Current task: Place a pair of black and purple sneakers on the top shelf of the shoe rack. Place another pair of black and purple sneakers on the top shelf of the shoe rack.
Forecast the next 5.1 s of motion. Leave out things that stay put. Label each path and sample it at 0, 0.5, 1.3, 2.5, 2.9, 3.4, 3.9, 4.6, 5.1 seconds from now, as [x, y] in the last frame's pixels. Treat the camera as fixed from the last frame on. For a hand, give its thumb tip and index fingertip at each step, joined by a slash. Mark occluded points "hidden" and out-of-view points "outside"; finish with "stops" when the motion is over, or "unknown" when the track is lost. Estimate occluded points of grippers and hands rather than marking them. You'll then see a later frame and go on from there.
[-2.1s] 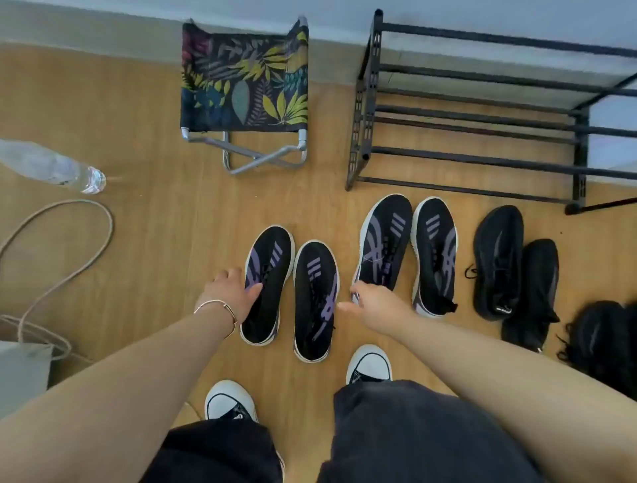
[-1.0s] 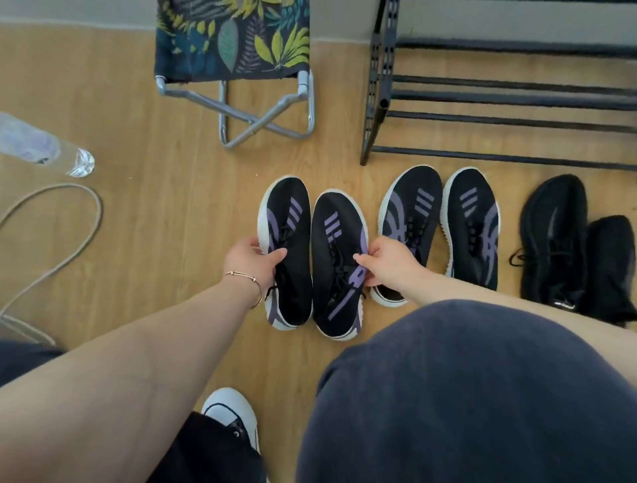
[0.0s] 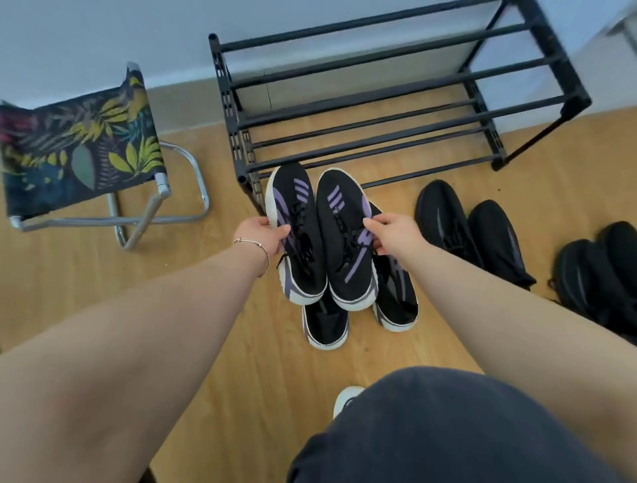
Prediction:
black and purple sneaker: [297, 233] [292, 231] [299, 221] [286, 158] [279, 131] [289, 153] stops
black and purple sneaker: [346, 238] [344, 235] [353, 226] [340, 152] [330, 129] [351, 139] stops
black and gray-purple sneaker: [325, 321] [325, 321] [325, 321] [325, 321] [325, 321] [325, 321] [325, 321] [325, 277] [331, 279]
black and gray-purple sneaker: [394, 289] [394, 289] [394, 289] [394, 289] [394, 289] [394, 289] [394, 289] [389, 261] [381, 265]
left hand: [288, 225]/[281, 225] [306, 252]/[276, 247] [298, 269]/[286, 257] [297, 225]/[272, 209] [290, 206]/[272, 193] [306, 225]/[281, 200] [325, 257]/[310, 216] [334, 300]/[291, 281] [326, 293]/[316, 295]
right hand: [365, 220]/[366, 225] [362, 258]/[382, 258] [370, 269]/[381, 266] [355, 220]/[369, 200] [344, 196]/[363, 181] [345, 213]/[358, 185] [381, 257]/[390, 224] [374, 279]/[403, 269] [385, 281]/[401, 271]

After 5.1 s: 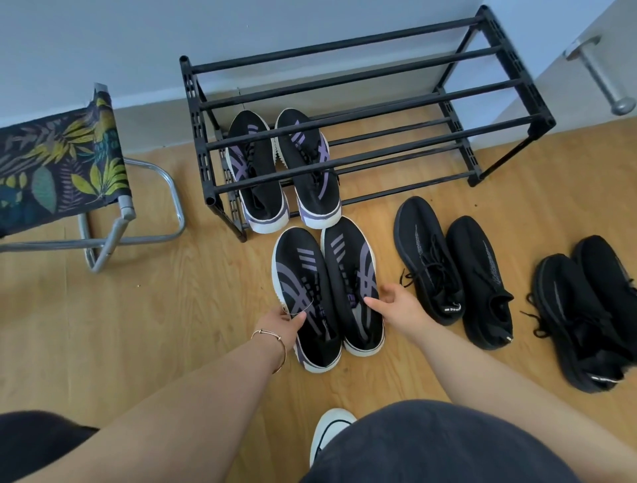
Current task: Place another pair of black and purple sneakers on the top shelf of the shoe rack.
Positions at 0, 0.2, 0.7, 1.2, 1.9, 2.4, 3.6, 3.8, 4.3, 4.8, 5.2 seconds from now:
black and gray-purple sneaker: [307, 298] [303, 295] [305, 296] [306, 261] [256, 157] [252, 168] [239, 108] [238, 107] stops
black and gray-purple sneaker: [353, 285] [351, 287] [363, 299] [380, 269] [325, 138] [315, 146] [301, 89] stops
left hand: [303, 312]/[293, 314] [299, 309]/[287, 309] [293, 317]/[285, 309] [291, 295]/[281, 278] [240, 179]/[244, 188] [219, 183]/[225, 186] [256, 146]/[233, 141] [260, 146]/[234, 150] [253, 138]/[202, 51] [391, 131]/[363, 50] [436, 217]/[414, 166]
right hand: [363, 299]/[381, 287] [361, 303]/[369, 300] [377, 311]/[379, 310] [394, 292]/[398, 283] [349, 151]/[350, 155] [369, 162]/[354, 165] [310, 137]/[329, 108] [308, 139]/[326, 113] [336, 133]/[377, 42] [465, 150]/[513, 71] [490, 208]/[516, 164]

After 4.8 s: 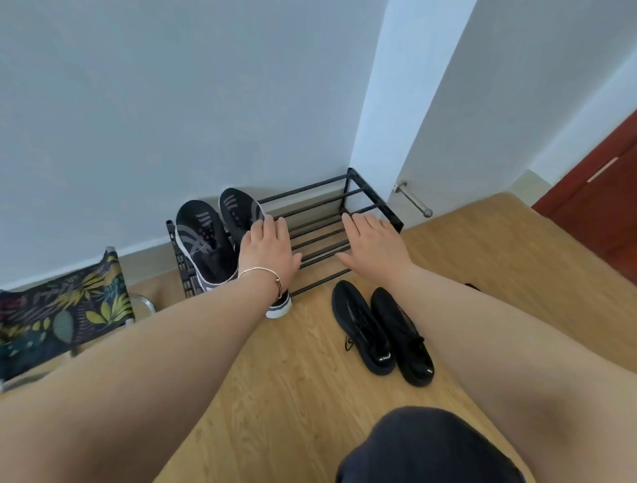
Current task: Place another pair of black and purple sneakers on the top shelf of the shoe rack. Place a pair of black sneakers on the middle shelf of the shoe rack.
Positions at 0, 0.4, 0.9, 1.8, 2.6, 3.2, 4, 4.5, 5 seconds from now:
black sneaker: [362, 327] [362, 327] [362, 327] [359, 323] [327, 289] [327, 289] [321, 269] [310, 256] [306, 251]
black sneaker: [402, 336] [402, 336] [402, 336] [398, 328] [362, 281] [362, 281] [352, 263] [341, 248] [334, 242]
left hand: [298, 250]/[276, 216] [344, 291]/[324, 263] [367, 317]/[339, 308] [360, 335]/[342, 335] [323, 299]/[309, 296] [351, 327]/[325, 328] [334, 301]/[316, 302] [323, 286]/[306, 283] [318, 279]/[301, 276]
right hand: [338, 253]/[350, 214] [375, 279]/[382, 251] [397, 319]/[408, 302] [404, 326]/[406, 330] [367, 280]/[370, 283] [374, 324]/[378, 310] [366, 295]/[368, 281] [359, 279]/[359, 263] [350, 271]/[353, 255]

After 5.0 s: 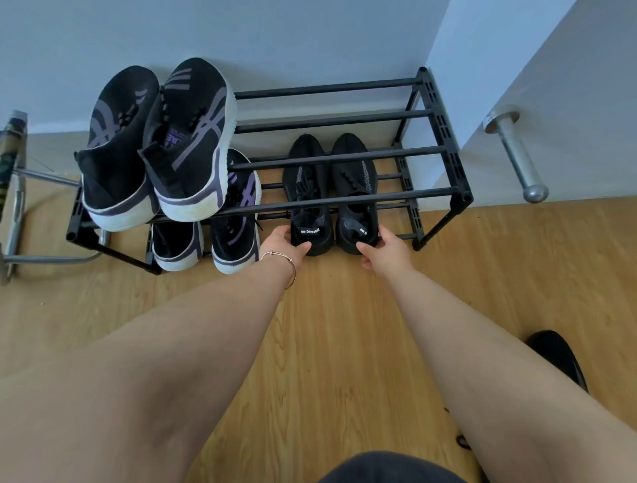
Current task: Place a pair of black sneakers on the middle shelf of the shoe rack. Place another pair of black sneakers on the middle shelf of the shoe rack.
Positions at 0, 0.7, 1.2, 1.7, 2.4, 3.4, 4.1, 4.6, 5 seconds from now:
black sneaker: [502, 381] [502, 381] [502, 381] [502, 381] hidden [491, 423] [488, 404] [484, 362] [468, 337]
black sneaker: [557, 359] [557, 359] [557, 359] [557, 359] [557, 359] [564, 417] [562, 413] [581, 402] [581, 368]
left hand: [308, 242]/[290, 228] [314, 248]/[291, 218] [315, 272]/[301, 236] [345, 314]/[324, 269] [446, 385]/[408, 329] [509, 435]/[460, 416] [504, 413]/[485, 407] [505, 376]/[470, 359] [492, 353]/[456, 343]
right hand: [360, 246]/[377, 222] [353, 252]/[374, 223] [365, 306]/[391, 264] [425, 343]/[465, 284] [508, 420]/[547, 374] [571, 428]/[592, 421] [568, 439]/[569, 430] [583, 430]/[600, 429] [601, 410]/[610, 396]

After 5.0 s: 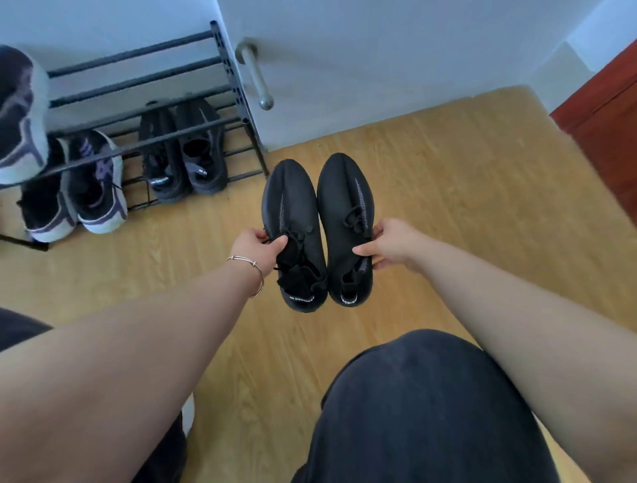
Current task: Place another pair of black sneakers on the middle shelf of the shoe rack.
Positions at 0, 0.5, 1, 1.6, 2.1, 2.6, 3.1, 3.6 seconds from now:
black sneaker: [295, 235] [184, 197] [100, 102] [134, 121] [115, 114] [124, 116] [118, 91] [119, 87]
black sneaker: [346, 229] [248, 186] [161, 81] [179, 102] [160, 95] [163, 93] [156, 70] [162, 70]
left hand: [286, 234]/[272, 237] [163, 190]/[141, 193] [70, 84]/[73, 111] [99, 98]/[97, 117] [120, 126]/[81, 105] [145, 173]/[95, 121] [138, 147]/[91, 101] [139, 141]/[92, 95]
right hand: [356, 252]/[363, 242] [260, 211]/[273, 196] [166, 90]/[181, 95] [178, 100]/[201, 111] [163, 108]/[198, 96] [167, 152]/[190, 110] [167, 131]/[179, 99] [174, 133]/[191, 99]

